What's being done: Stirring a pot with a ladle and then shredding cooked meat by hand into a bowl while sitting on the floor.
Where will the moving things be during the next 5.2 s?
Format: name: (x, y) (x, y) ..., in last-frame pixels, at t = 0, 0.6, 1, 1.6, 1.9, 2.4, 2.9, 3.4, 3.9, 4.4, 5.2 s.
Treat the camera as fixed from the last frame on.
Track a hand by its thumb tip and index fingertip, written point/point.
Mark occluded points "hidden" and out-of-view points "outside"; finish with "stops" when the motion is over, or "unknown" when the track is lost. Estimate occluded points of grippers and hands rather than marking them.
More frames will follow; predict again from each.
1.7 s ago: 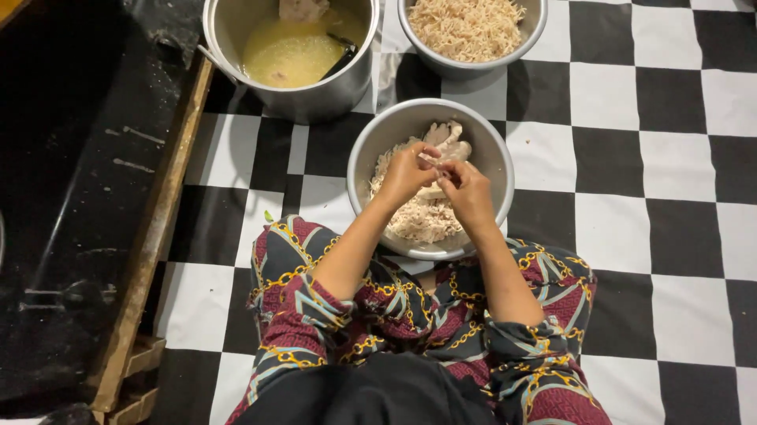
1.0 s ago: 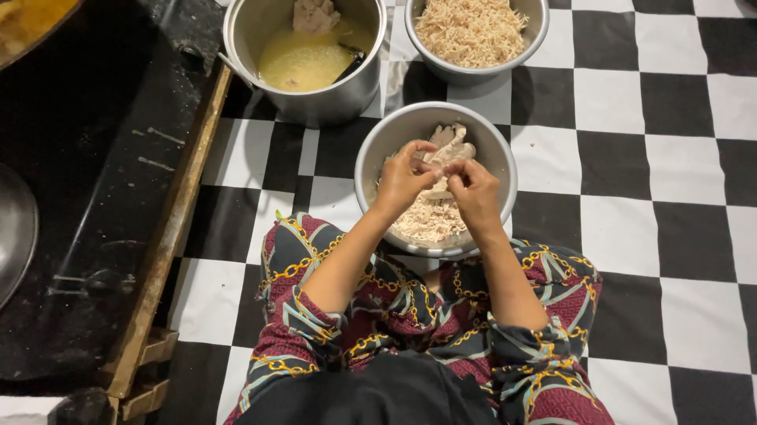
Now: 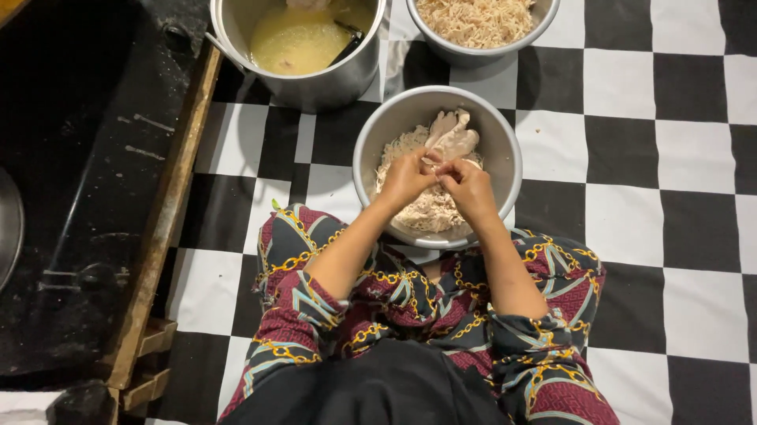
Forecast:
cooked chicken breast piece: (446, 175) (446, 175) (446, 175) (446, 175) (446, 175) (446, 175) (446, 175) (452, 159) (450, 159) (472, 165) (444, 160)
small chicken strip: (435, 168) (447, 189) (455, 192) (470, 173) (474, 163) (466, 170) hidden hidden hidden hidden hidden
left hand: (442, 182)/(441, 165) (439, 204)/(442, 187) (404, 150)/(404, 153) (413, 140)/(417, 143) (430, 152)/(431, 143) (419, 179)/(423, 172) (439, 191)/(436, 169) (438, 175)/(437, 161) (425, 164)/(429, 164) (412, 160)/(398, 147) (439, 171)/(437, 149)
right hand: (442, 182)/(439, 174) (454, 206)/(453, 197) (457, 202)/(452, 197) (473, 180)/(467, 175) (472, 173)/(470, 159) (468, 180)/(465, 171) (454, 195)/(459, 181) (459, 173)/(477, 152) (464, 182)/(476, 134) (471, 172)/(476, 146) (448, 174)/(455, 155)

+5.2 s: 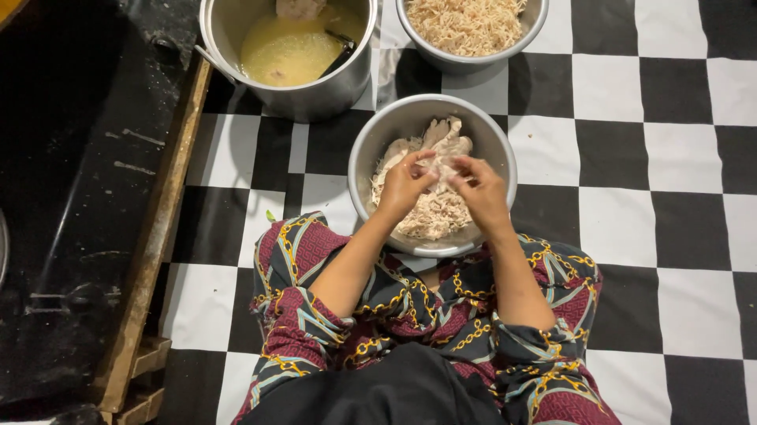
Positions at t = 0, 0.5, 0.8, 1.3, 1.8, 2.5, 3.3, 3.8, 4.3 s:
left hand: (436, 177)/(433, 155) (444, 182)/(434, 156) (443, 183)/(431, 152) (437, 184)/(428, 146) (437, 182)/(431, 141) (440, 180)/(431, 140) (443, 181)/(437, 141) (439, 174)/(436, 141) (448, 175)/(442, 159)
right hand: (445, 181)/(452, 161) (447, 179)/(455, 164) (445, 182)/(458, 162) (443, 183)/(451, 170) (451, 183)/(457, 163) (460, 180)/(458, 175) (447, 187)/(450, 173) (446, 185)/(451, 168) (439, 184)/(448, 166)

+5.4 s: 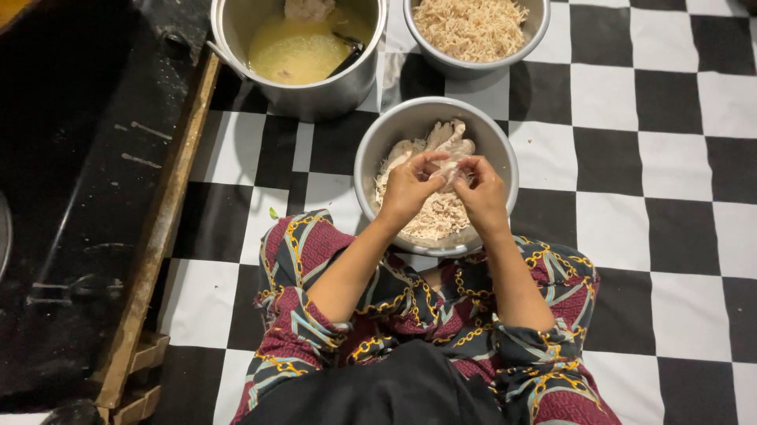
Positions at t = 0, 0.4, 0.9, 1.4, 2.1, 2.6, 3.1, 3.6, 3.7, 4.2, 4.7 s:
cooked chicken breast piece: (446, 172) (440, 176) (435, 170) (449, 177) (411, 163) (442, 178) (433, 167) (405, 157) (402, 157) (408, 162) (426, 175)
left hand: (446, 183)/(448, 157) (448, 193)/(437, 161) (440, 186)/(432, 154) (445, 191)/(441, 161) (424, 169)/(417, 148) (433, 189)/(436, 160) (428, 173)/(432, 151) (413, 166)/(413, 146) (412, 164)/(411, 145) (415, 168)/(417, 154) (429, 183)/(426, 162)
right hand: (456, 183)/(459, 166) (446, 191)/(453, 167) (435, 185)/(446, 164) (466, 187)/(470, 157) (479, 182)/(477, 160) (462, 197)/(458, 187) (447, 177)/(446, 161) (421, 192)/(417, 194) (420, 182)/(416, 189) (419, 200)/(430, 200) (435, 187)/(438, 191)

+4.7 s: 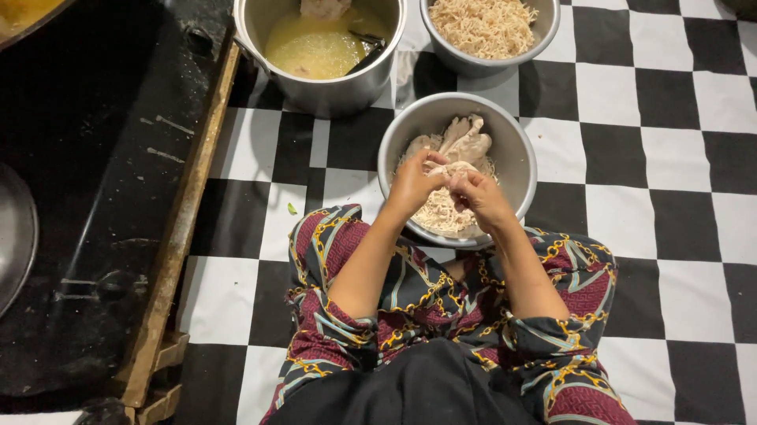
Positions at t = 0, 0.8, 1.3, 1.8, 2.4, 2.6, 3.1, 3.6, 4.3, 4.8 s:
cooked chicken breast piece: (442, 171) (420, 156) (442, 173) (453, 172) stops
left hand: (446, 178)/(442, 158) (435, 160)/(429, 142) (448, 182)/(444, 162) (450, 185)/(448, 158) (452, 176)/(449, 146) (449, 171)/(446, 144) (468, 192)/(465, 166) (460, 178)/(452, 150) (464, 177)/(453, 140) (462, 180)/(452, 133)
right hand: (450, 183)/(453, 187) (415, 188)/(424, 186) (450, 181)/(454, 185) (461, 185)/(464, 182) (456, 181)/(460, 171) (468, 179)/(470, 173) (477, 179)/(475, 172) (467, 183)/(476, 174) (466, 185)/(475, 173) (462, 186)/(470, 174)

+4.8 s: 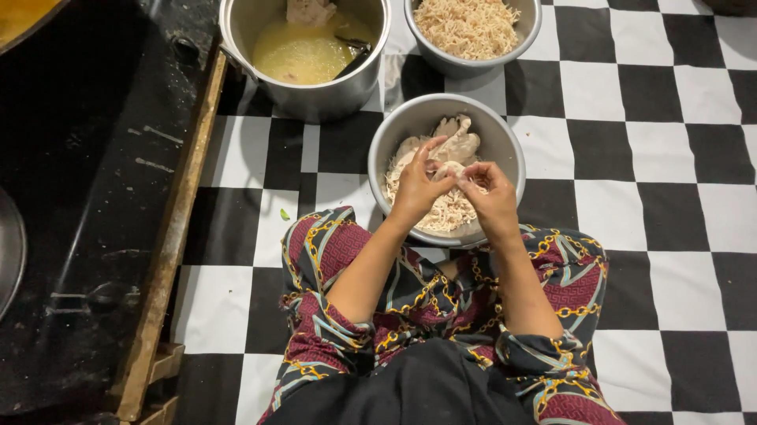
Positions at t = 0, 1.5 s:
right hand: (455, 186)/(462, 173) (475, 182)/(473, 172)

